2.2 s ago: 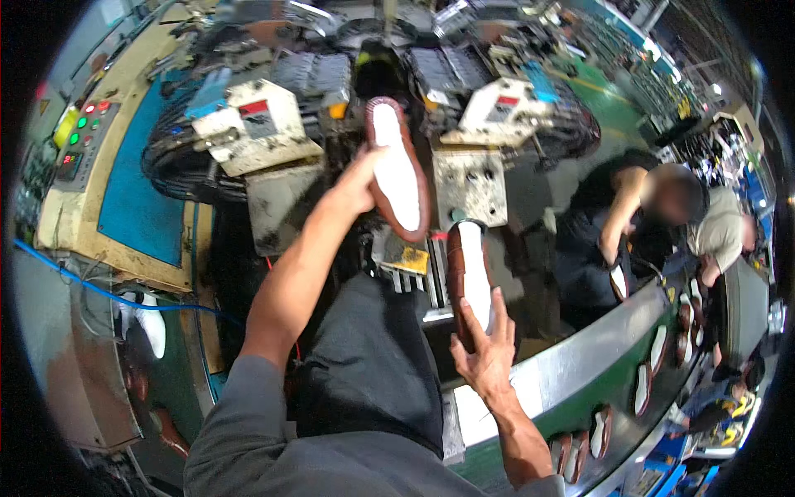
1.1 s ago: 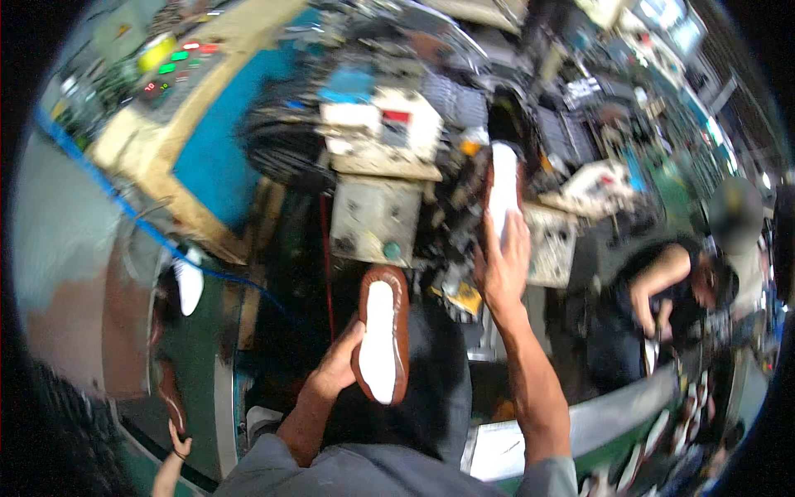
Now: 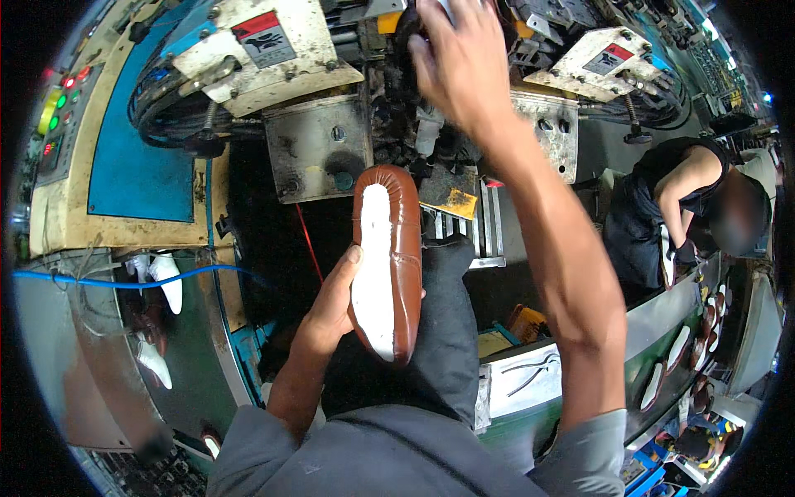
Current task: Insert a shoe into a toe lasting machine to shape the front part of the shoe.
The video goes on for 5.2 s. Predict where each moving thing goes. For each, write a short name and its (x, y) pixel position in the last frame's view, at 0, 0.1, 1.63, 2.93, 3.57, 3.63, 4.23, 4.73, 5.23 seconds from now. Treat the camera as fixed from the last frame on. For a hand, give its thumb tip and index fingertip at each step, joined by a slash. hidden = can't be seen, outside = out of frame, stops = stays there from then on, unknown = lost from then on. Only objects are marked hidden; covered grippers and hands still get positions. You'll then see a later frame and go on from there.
brown shoe with white insole: (386, 263) (383, 267) hidden (181, 368) stops
brown shoe with white insole: (436, 10) (459, 92) stops
brown shoe with white insole: hidden hidden (558, 413) (458, 335) (458, 362) (458, 362) (457, 364) (454, 311) (463, 296)
left hand: (358, 248)/(397, 237) (356, 251)/(387, 235) (243, 298)/(241, 287) (446, 271)/(448, 239) (460, 405)/(481, 328) (457, 397)/(484, 335) (458, 389)/(482, 350) (444, 252)/(440, 227) (428, 220)/(427, 210)
right hand: (416, 43)/(417, 2) (394, 151)/(421, 87) (541, 430)/(559, 428) (451, 343)/(463, 304) (440, 345)/(491, 310) (438, 346)/(489, 313) (438, 345)/(485, 310) (438, 358)/(447, 321) (455, 349)/(457, 317)

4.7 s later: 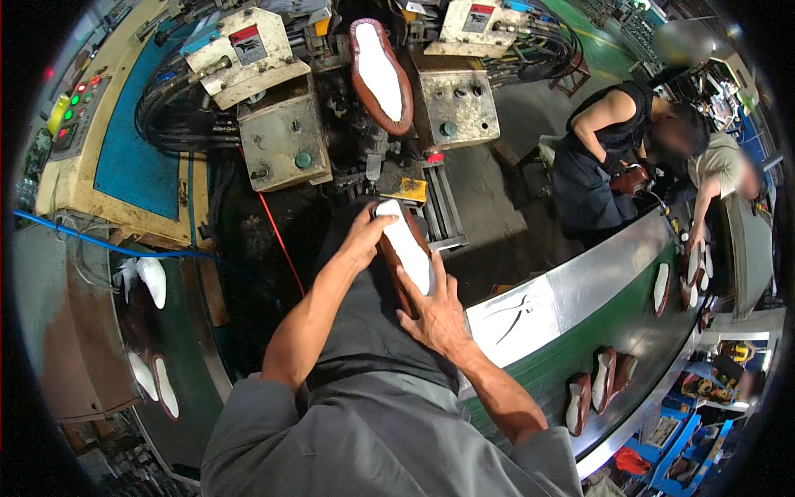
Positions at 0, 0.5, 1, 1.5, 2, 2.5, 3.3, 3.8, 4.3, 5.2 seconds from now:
brown shoe with white insole: (379, 77) (379, 77) (366, 90) (286, 243) (335, 241) (342, 201) (322, 266) (168, 386) hidden hidden
brown shoe with white insole: (405, 255) (412, 245) (422, 70) (372, 59) (361, 43) (351, 35) (364, 16) stops
brown shoe with white insole: (578, 404) (578, 404) (578, 404) (578, 404) (578, 404) (578, 404) (578, 404) (578, 404) (578, 404) (546, 396)
left hand: (393, 218)/(388, 203) (377, 197)/(376, 192) (365, 83)/(366, 71) (253, 238)/(299, 221) (308, 229)/(336, 226) (329, 197)/(332, 186) (310, 272)/(324, 255) (180, 394)/(169, 390) (201, 311)/(200, 307) (469, 291)/(482, 281)
right hand: (404, 317)/(402, 269) (419, 305)/(413, 269) (426, 146)/(421, 100) (369, 114)/(370, 73) (346, 93)/(354, 51) (342, 69)/(358, 30) (315, 218)/(325, 198) (408, 242)/(407, 239) (530, 346)/(531, 343) (527, 394)/(546, 403)

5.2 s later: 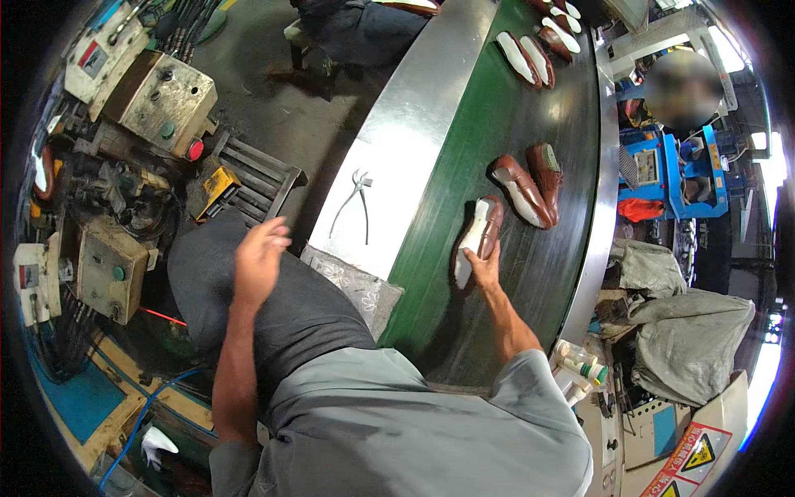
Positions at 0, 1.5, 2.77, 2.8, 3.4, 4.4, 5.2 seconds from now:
brown shoe with white insole: (43, 171) hidden (75, 205) (72, 211) (132, 339) (125, 280) (174, 306)
brown shoe with white insole: (478, 241) (171, 322) (61, 194) (54, 193) (53, 205) hidden hidden
left hand: (278, 242)/(281, 221) (200, 333)/(157, 307) (64, 220)/(63, 201) (63, 227)/(61, 206) (137, 355)/(133, 327) (138, 296)/(138, 276) (192, 313)/(160, 303)
right hand: (466, 249)/(496, 238) (233, 303)/(200, 251) (125, 216)/(88, 200) (114, 211)/(79, 197) (97, 228)/(68, 215) unknown

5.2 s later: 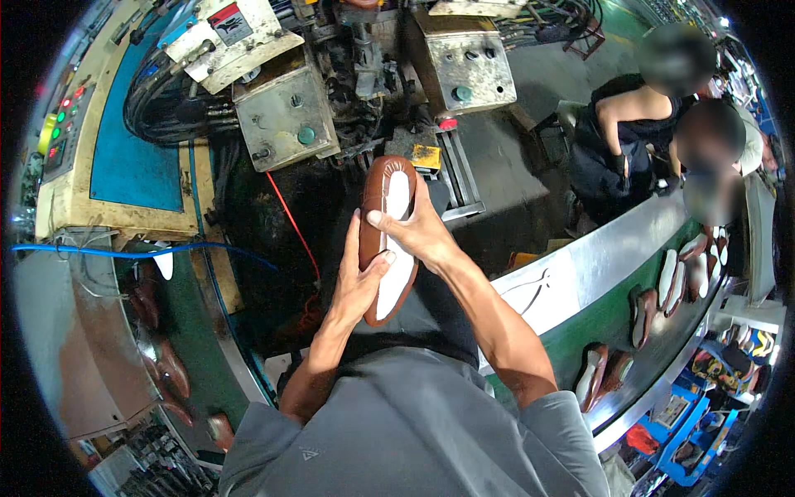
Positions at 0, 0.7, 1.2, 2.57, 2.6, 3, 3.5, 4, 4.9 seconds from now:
brown shoe with white insole: (389, 240) (413, 266) (411, 265) (219, 354) (210, 367) hidden hidden hidden hidden
brown shoe with white insole: (591, 376) (591, 376) (591, 376) (591, 376) (591, 376) (591, 376) (584, 371) (564, 329) (435, 244)
metal lasting pliers: (530, 291) (529, 284) (456, 203) (528, 260) (517, 270) (551, 298) (540, 304) stops
left hand: (389, 256)/(357, 212) (418, 275)/(392, 235) (414, 280)/(389, 236) (240, 360)/(226, 346) (241, 353)/(229, 338) (287, 245)/(278, 231) (410, 227)/(416, 216) (537, 281)/(554, 258) (435, 271)/(428, 213)
right hand: (367, 215)/(400, 166) (521, 276)/(538, 288) (459, 224)/(467, 201) (510, 252)/(508, 255) (515, 253)/(511, 255) (537, 294)/(546, 295) (566, 388)/(592, 384) (545, 329)/(556, 323) (422, 260)/(456, 205)

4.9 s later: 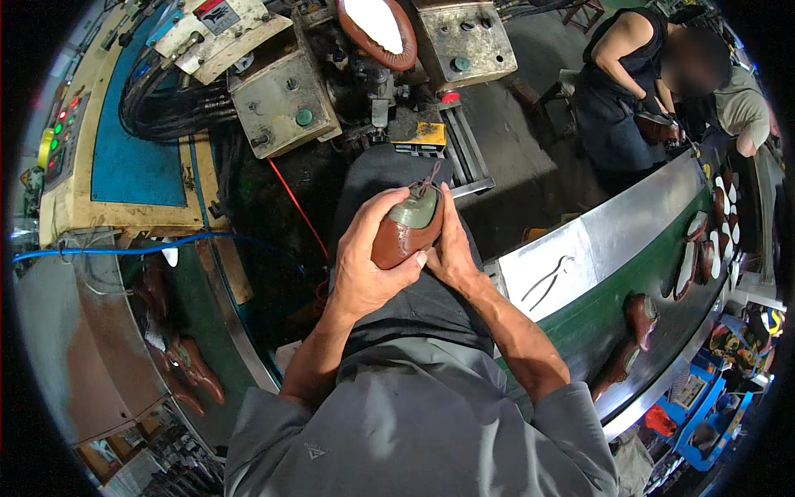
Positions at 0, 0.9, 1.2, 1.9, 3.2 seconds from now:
brown shoe with white insole: (376, 27) (376, 27) (376, 27) (368, 4) (342, 159)
brown shoe with white insole: (407, 227) (413, 204) (428, 197) (492, 111) outside
left hand: (418, 256)/(404, 194) (388, 155)/(380, 136) (399, 154)/(392, 141) (350, 6)/(360, 12) (322, 170)/(348, 162)
right hand: (414, 245)/(445, 185) (423, 249)/(443, 179) (443, 261)/(420, 224) (483, 189)/(480, 140) (349, 15)/outside

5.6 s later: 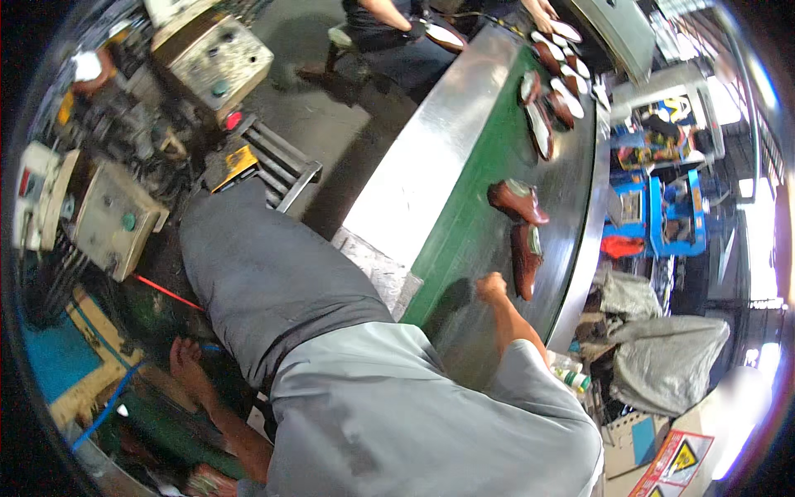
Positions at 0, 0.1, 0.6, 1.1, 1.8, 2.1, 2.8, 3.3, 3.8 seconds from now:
brown shoe with white insole: (525, 257) (525, 257) (544, 218) (469, 220) (266, 258) (273, 258) (254, 266) (232, 282) (227, 241)
left hand: (175, 356)/(171, 344) (170, 329)/(168, 319) (229, 243)/(235, 234) (365, 210)/(360, 173) (210, 227)/(212, 203) (220, 232)/(226, 209) (222, 266)/(198, 223) (221, 293)/(199, 256) (206, 217)/(199, 211)
right hand: (468, 284)/(477, 285) (481, 287)/(496, 288) (497, 258)/(512, 258) (443, 232)/(418, 234) (247, 253)/(247, 193) (267, 205)/(256, 210) (281, 302)/(280, 236) (271, 289)/(255, 236) (293, 280)/(245, 261)

